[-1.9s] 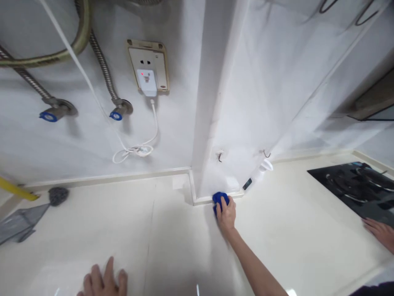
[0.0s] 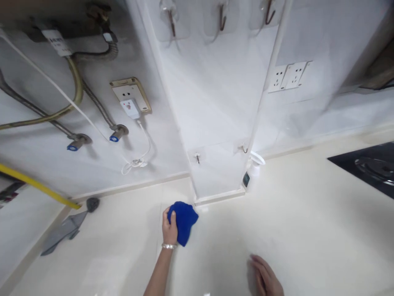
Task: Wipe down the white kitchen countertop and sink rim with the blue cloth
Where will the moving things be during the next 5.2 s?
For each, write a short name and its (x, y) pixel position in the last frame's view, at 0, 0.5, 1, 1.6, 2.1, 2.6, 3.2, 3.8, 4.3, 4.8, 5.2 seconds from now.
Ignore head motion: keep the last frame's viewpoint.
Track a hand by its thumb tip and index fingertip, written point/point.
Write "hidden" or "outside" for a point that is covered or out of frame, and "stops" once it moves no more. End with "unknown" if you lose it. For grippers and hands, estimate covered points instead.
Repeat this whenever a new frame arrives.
blue cleaning cloth: (183, 221) (182, 199) (189, 185) (187, 200) (205, 236) (217, 248) (221, 250) (219, 258) (231, 222) (225, 267) (223, 255)
left hand: (173, 210)/(172, 208) (175, 181)/(175, 181) (191, 177)/(190, 175) (193, 193)/(195, 189) (214, 241)/(225, 235) (204, 243)/(201, 232) unknown

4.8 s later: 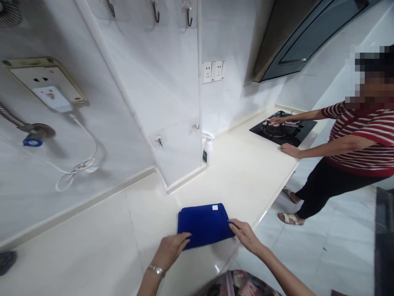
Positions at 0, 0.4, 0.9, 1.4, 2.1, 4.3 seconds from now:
blue cleaning cloth: (204, 225) (201, 221) (201, 219) (213, 215) (215, 213) (173, 218)
left hand: (188, 239)/(192, 235) (195, 223)/(198, 211) (195, 225)/(198, 213) (216, 244)/(216, 227) (212, 204)/(207, 206) (151, 244)/(132, 254)
right hand: (230, 225)/(225, 226) (216, 220)/(210, 207) (215, 226)/(206, 212) (220, 199)/(213, 190) (222, 204)/(219, 198) (165, 228)/(165, 209)

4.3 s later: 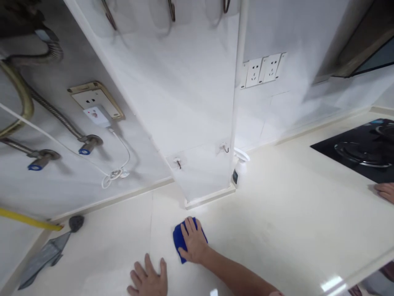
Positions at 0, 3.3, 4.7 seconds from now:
blue cleaning cloth: (188, 238) (204, 210) (234, 218)
right hand: (178, 248)/(182, 224) (200, 211)/(202, 198) (236, 216)/(241, 208)

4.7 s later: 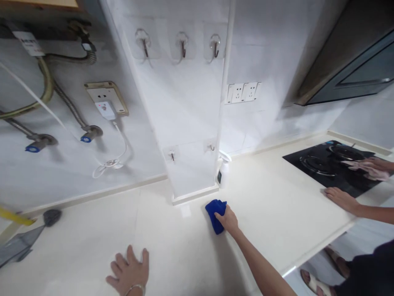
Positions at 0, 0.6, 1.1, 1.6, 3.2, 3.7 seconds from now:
blue cleaning cloth: (216, 215) (218, 215) (223, 218) (228, 204) (295, 228) (216, 252)
left hand: (142, 250)/(129, 248) (141, 253)/(129, 250) (142, 251)/(129, 249) (142, 251)/(130, 250) (151, 248)/(136, 243) unknown
right hand: (218, 213)/(223, 206) (224, 210)/(226, 208) (214, 223)/(212, 210) (216, 201)/(224, 195) (279, 219)/(288, 213) (208, 275)/(203, 248)

